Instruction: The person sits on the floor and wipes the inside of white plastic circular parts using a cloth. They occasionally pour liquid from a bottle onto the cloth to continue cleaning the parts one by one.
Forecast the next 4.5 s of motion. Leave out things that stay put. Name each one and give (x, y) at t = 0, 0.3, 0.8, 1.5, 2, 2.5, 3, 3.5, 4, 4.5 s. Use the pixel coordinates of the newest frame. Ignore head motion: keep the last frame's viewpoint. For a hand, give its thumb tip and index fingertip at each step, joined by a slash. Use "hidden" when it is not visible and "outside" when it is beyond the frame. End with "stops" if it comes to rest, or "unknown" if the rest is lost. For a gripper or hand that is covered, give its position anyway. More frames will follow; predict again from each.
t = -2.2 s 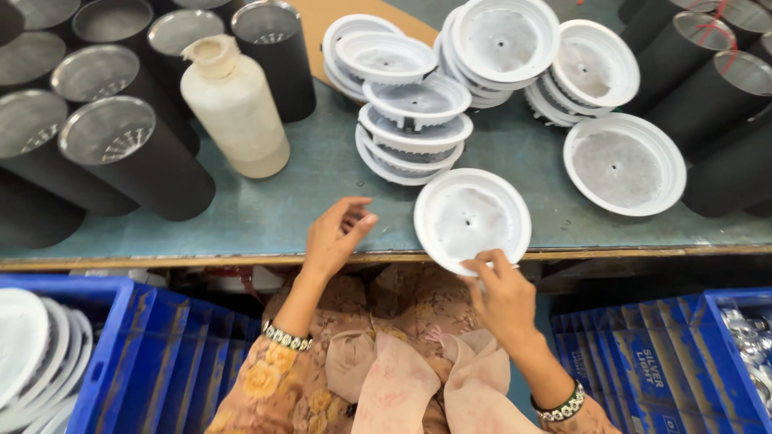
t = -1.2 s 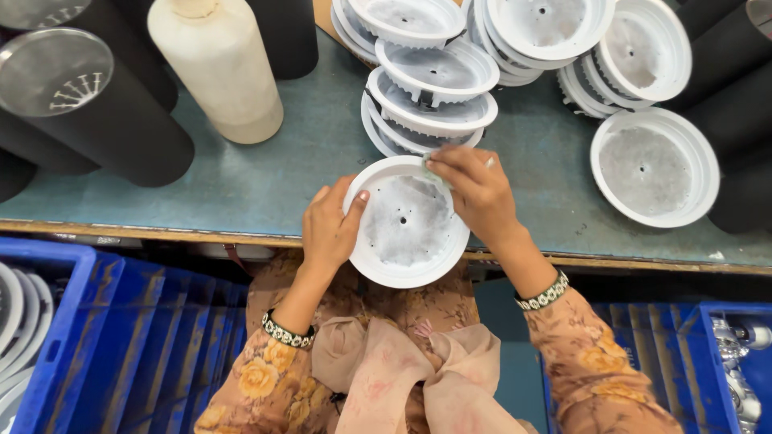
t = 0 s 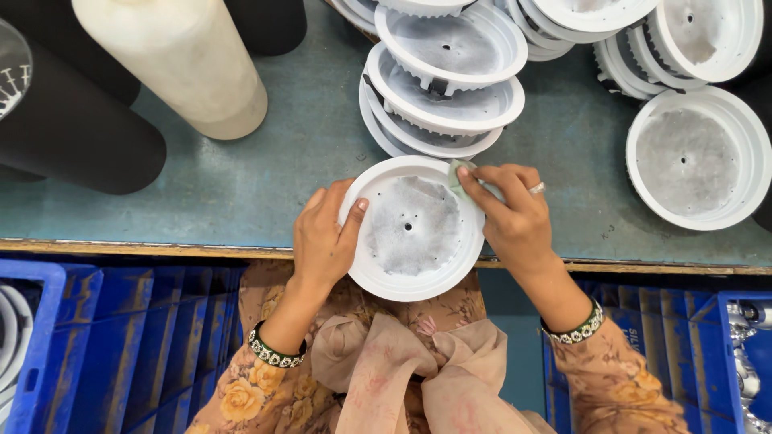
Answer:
pale green cloth: (462, 176) (485, 231) (491, 233) (479, 293) (479, 284) (405, 353) (481, 266) (462, 284) (458, 298) (455, 293)
right hand: (492, 197)/(466, 173) (509, 245)/(483, 218) (509, 244)/(486, 218) (482, 291)/(470, 278) (486, 287)/(467, 272) (416, 356)/(399, 352) (472, 273)/(479, 268) (466, 280)/(465, 276) (462, 292)/(462, 290) (460, 288)/(456, 286)

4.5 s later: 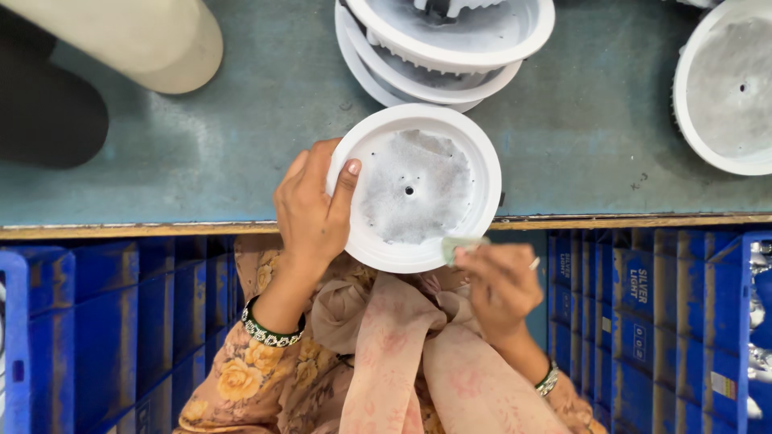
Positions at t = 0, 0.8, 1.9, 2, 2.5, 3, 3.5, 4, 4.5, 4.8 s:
white round plastic part: (413, 189) (412, 191) (415, 185) (415, 186) (406, 191) (397, 200) (381, 198) (390, 195) (379, 194) (395, 190)
pale green cloth: (460, 250) (483, 188) (483, 195) (463, 242) (476, 210) (366, 136) (390, 106) (327, 127) (460, 127) (466, 232)
left hand: (357, 158)/(347, 145) (354, 156)/(342, 147) (354, 154)/(342, 148) (351, 155)/(342, 151) (348, 156)/(341, 146) (345, 158)/(341, 149) (340, 157)/(336, 148) (338, 159)/(329, 147) (338, 154)/(330, 145) (344, 153)/(337, 144)
right hand: (465, 243)/(461, 243) (496, 199)/(494, 196) (493, 210)/(487, 209) (474, 246)/(464, 246) (488, 209)/(482, 204) (378, 131)/(367, 121) (395, 92)/(396, 84) (340, 129)/(332, 131) (461, 120)/(466, 107) (468, 219)/(471, 221)

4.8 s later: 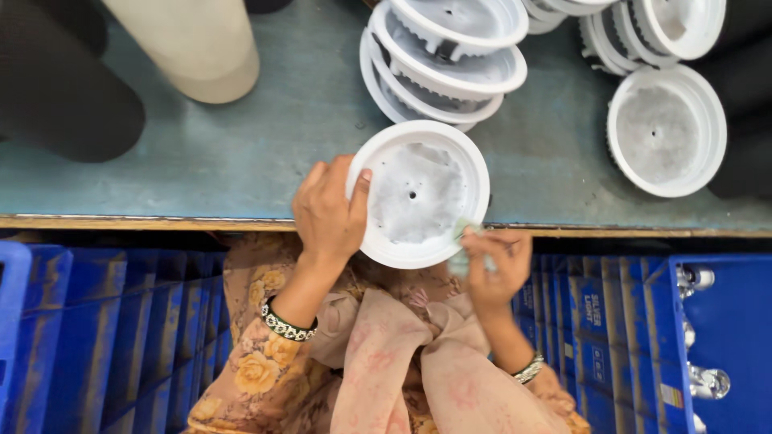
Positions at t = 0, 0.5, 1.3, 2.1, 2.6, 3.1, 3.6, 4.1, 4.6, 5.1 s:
white round plastic part: (416, 194) (413, 207) (365, 183) (365, 183) (365, 183) (365, 183) (365, 183) (365, 183) (365, 183) (355, 200)
pale green cloth: (464, 247) (435, 282) (465, 200) (484, 207) (475, 256) (474, 283) (476, 291) (477, 267) (499, 263) (486, 248)
translucent white plastic bottle: (193, 43) (193, 43) (193, 43) (392, 151) (353, 225) (360, 279) (386, 326) (286, 158) outside (189, 39)
left hand: (368, 170)/(362, 163) (356, 185)/(346, 175) (296, 111)/(53, 6) (363, 194)/(343, 102) (324, 239)/(381, 193) (310, 255)/(414, 237) (327, 260)/(459, 260) (325, 200)/(168, 64) (252, 29)/outside (324, 139)/(310, 114)
right hand: (466, 236)/(470, 237) (437, 268)/(443, 260) (489, 162)/(477, 146) (489, 183)/(472, 167) (465, 220)/(447, 219) (459, 249)/(439, 247) (460, 255)/(445, 256) (473, 242)/(454, 237) (507, 238)/(495, 223) (492, 218)/(485, 200)

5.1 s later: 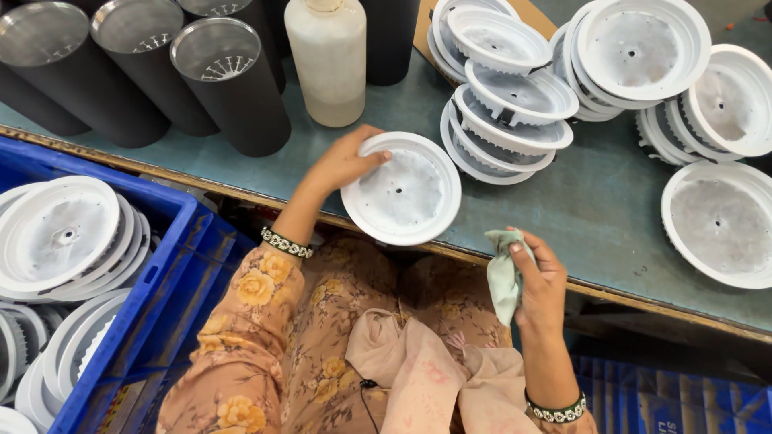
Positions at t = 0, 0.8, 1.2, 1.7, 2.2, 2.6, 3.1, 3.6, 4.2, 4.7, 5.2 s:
white round plastic part: (401, 189) (403, 207) (404, 206) (402, 206) (401, 203) (404, 207) (402, 212) (404, 210) (399, 213) stops
pale green cloth: (504, 272) (462, 210) (436, 170) (447, 178) (460, 248) (461, 222) (462, 222) (461, 213) (450, 194) (447, 197) (455, 242)
left hand: (390, 155)/(385, 139) (400, 176)/(409, 163) (401, 174)/(411, 160) (403, 176)/(413, 160) (405, 182)/(418, 164) (406, 185)/(418, 167) (405, 188)/(418, 170) (405, 187)/(418, 170) (405, 188)/(418, 171) (403, 188)/(417, 172) (405, 193)/(419, 178)
right hand: (513, 246)/(510, 230) (469, 220)/(454, 207) (455, 182)/(438, 172) (460, 193)/(444, 182) (470, 261)/(456, 245) (476, 234)/(458, 218) (477, 233)/(458, 215) (477, 224)/(459, 207) (470, 208)/(449, 193) (469, 216)/(447, 199) (467, 261)/(452, 241)

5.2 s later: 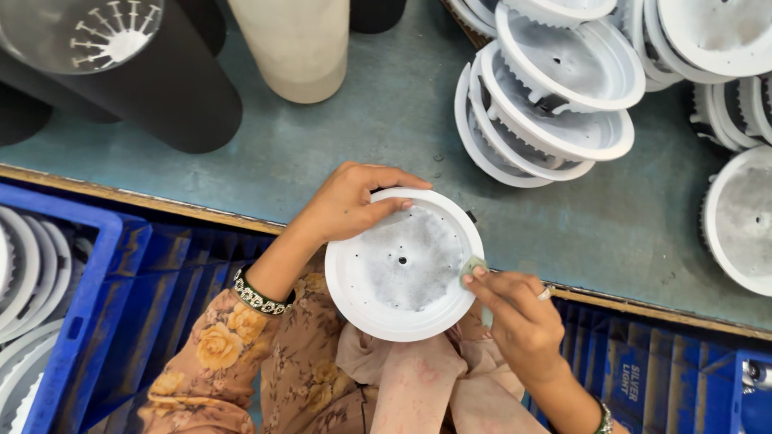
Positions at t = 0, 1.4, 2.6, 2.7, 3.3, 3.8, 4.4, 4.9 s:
pale green cloth: (474, 271) (474, 259) (471, 234) (483, 262) (472, 248) (464, 229) (440, 329) (349, 312)
right hand: (488, 294)/(472, 274) (489, 268)/(471, 256) (488, 253)/(473, 241) (495, 273)/(480, 260) (493, 259)/(473, 245) (490, 247)/(468, 234) (442, 342)/(430, 333) (371, 348)/(347, 322)

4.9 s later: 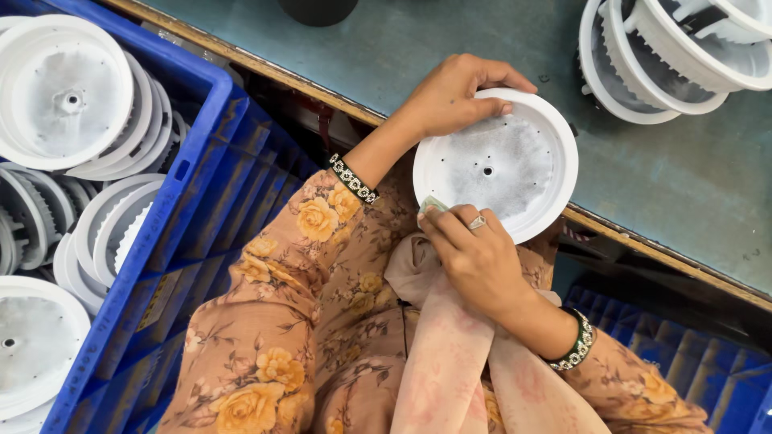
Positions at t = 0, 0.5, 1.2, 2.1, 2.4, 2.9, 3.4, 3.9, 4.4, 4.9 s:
pale green cloth: (432, 207) (438, 212) (461, 241) (437, 229) (459, 244) (474, 247) (477, 244) (482, 242) (586, 164) (461, 259)
right hand: (446, 246)/(429, 216) (455, 248)/(437, 220) (476, 262)/(462, 243) (458, 253)/(441, 233) (475, 267)/(458, 246) (488, 272)/(472, 251) (492, 274)/(472, 249) (489, 267)/(481, 247) (597, 181)/(586, 167) (478, 278)/(465, 265)

